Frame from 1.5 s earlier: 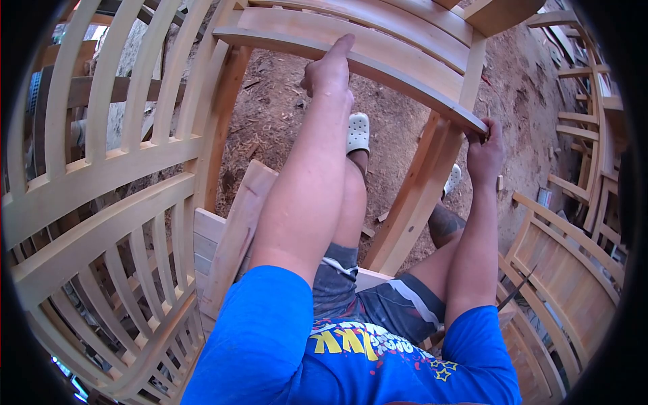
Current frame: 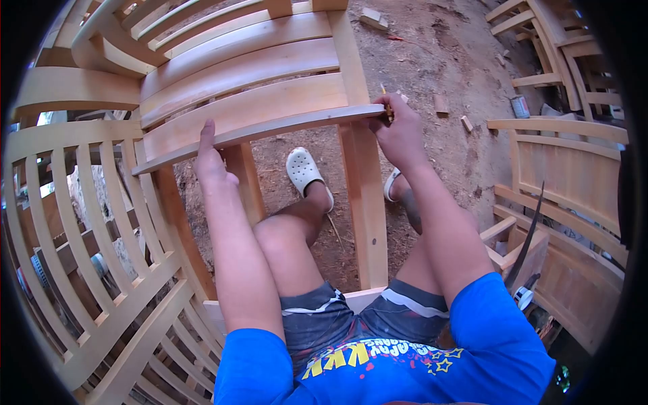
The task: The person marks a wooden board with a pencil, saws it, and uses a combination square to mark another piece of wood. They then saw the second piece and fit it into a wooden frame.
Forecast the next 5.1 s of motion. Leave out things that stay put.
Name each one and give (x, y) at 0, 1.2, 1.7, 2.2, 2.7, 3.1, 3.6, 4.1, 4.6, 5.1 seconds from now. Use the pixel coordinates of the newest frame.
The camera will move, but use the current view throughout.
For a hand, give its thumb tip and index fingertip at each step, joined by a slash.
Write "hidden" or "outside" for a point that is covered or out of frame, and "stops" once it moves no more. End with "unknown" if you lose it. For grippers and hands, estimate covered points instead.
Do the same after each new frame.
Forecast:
yellow pencil: (386, 100) (374, 138) (369, 140) (368, 140) (369, 140) (369, 140) (369, 140) (368, 137) (370, 139) (379, 142)
right hand: (367, 118)/(377, 105) (365, 138)/(370, 134) (362, 140)/(366, 135) (362, 139)/(366, 135) (361, 139)/(366, 134) (363, 138)/(367, 134) (361, 137)/(366, 133) (361, 138)/(368, 133) (363, 139)/(368, 135) (372, 144)/(373, 140)

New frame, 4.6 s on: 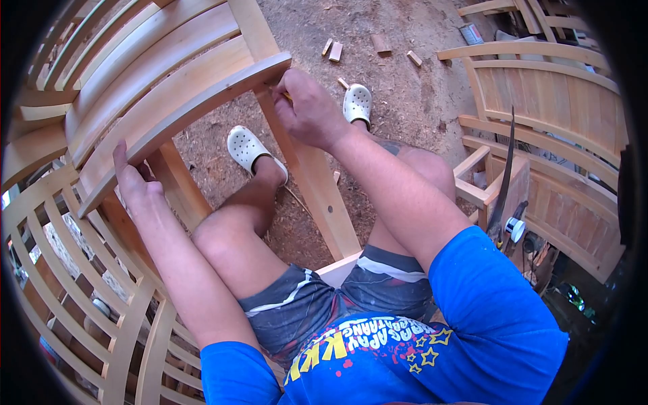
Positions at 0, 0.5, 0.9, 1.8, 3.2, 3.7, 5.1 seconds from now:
wooden board with a jagged end: (175, 120) (175, 118) (175, 123) (177, 131) (216, 171) stops
combination square: hidden hidden hidden hidden hidden (274, 375) (299, 140)
left hand: (120, 138)/(124, 142) (119, 138)/(125, 143) (119, 141)/(125, 147) (111, 163)/(126, 164) (264, 329)/(263, 326) (244, 359)/(244, 369) (128, 111)/(111, 102)
right hand: (279, 98)/(283, 92) (289, 101)/(290, 96) (309, 70)/(304, 58) (296, 86)/(302, 75) (378, 233)/(378, 224) (371, 244)/(369, 230) (321, 223)/(322, 217)

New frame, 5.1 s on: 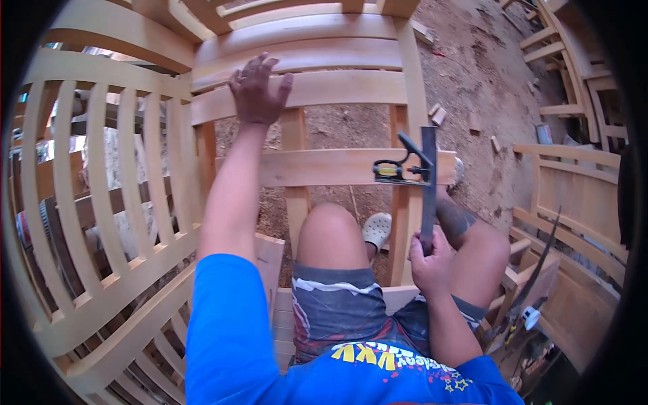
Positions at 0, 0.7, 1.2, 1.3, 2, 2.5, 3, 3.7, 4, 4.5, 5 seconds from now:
yellow pencil: hidden hidden hidden hidden hidden hidden hidden hidden (458, 225) (471, 226) hidden
combination square: (423, 174) (423, 175) (425, 175) (428, 171) (434, 174) (415, 172) (425, 169) (433, 160) (427, 165) (434, 171) (435, 169)
left hand: (289, 77)/(276, 59) (334, 82)/(327, 61) (386, 122)/(407, 80) (385, 123)/(408, 87) (255, 121)/(244, 100) (266, 71)/(251, 46) (261, 49)/(233, 36) (425, 162)/(424, 131) (416, 154)/(418, 145) (427, 158)/(426, 150) (427, 157)/(426, 150)
right hand: (414, 243)/(417, 239) (417, 242)/(419, 236) (427, 238)/(429, 232) (428, 234)/(431, 230) (424, 240)/(426, 237) (413, 237)/(415, 232) (424, 234)/(425, 229) (425, 228)/(427, 214) (448, 226)/(462, 213) (468, 228)/(475, 205) (461, 217)/(462, 205)

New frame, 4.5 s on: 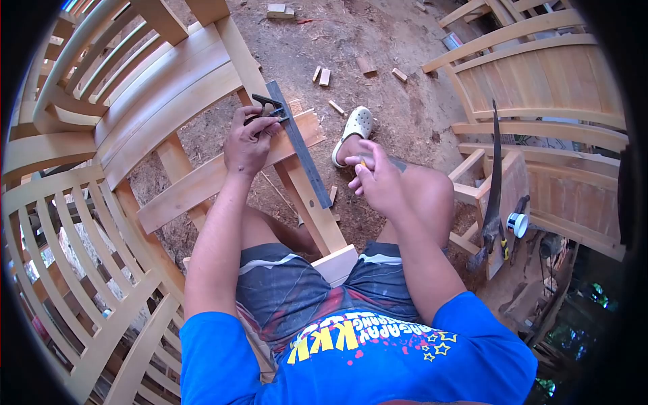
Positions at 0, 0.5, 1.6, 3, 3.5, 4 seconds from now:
yellow pencil: (362, 165) hidden (325, 150) (361, 245) (351, 244) (343, 263)
combination square: (291, 134) (292, 131) (292, 131) (271, 136) (190, 359) (259, 328)
left hand: (277, 126)/(274, 120) (277, 125)/(274, 120) (276, 126)/(273, 121) (255, 132)/(247, 127) (180, 361)/(176, 356) (258, 337)/(256, 331)
right hand: (359, 169)/(357, 143) (341, 162)/(339, 149) (318, 152)/(318, 148) (356, 244)/(350, 232) (341, 241)/(340, 237) (342, 266)/(342, 253)

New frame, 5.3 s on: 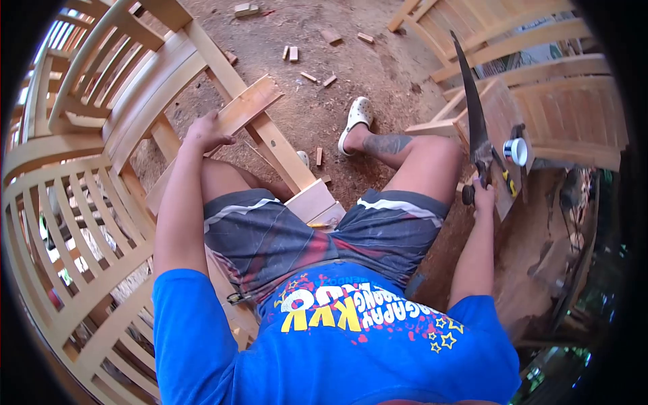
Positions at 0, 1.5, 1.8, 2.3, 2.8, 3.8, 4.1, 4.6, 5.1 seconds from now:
hand saw: (476, 122) (299, 144) (276, 114) (272, 106) (288, 125) (296, 135) (247, 77) (265, 98) (301, 143)
left hand: (233, 142)/(217, 119) (250, 85)/(224, 76) (251, 85)/(224, 77) (252, 85)/(224, 78) (252, 85)/(223, 77) (233, 92)/(214, 78) (234, 92)/(213, 80) (231, 91)/(213, 88) (234, 95)/(219, 85)
right hand: (474, 175)/(476, 183) (330, 221)/(343, 176) (298, 176)/(310, 138) (288, 152)/(298, 127) (311, 175)/(318, 143) (325, 196)/(334, 159) (256, 104)/(264, 96) (280, 132)/(287, 114) (328, 208)/(337, 171)

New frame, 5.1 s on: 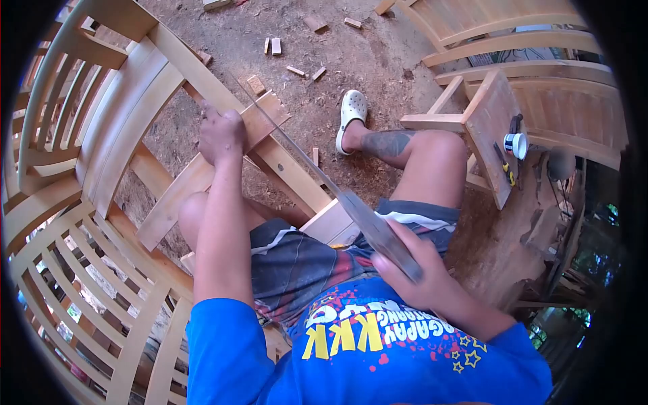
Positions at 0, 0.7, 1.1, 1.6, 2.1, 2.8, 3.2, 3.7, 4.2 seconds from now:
hand saw: (324, 178) (271, 123) (331, 195) (279, 132) (236, 84) (261, 115) (244, 95) (317, 172) (332, 191)
right hand: (378, 263)/(379, 218) (305, 186)/(304, 159) (373, 277)/(378, 232) (323, 203)/(328, 165) (262, 128)/(269, 122) (297, 178)/(301, 151) (269, 140)/(273, 132) (358, 251)/(363, 211) (374, 272)/(380, 231)

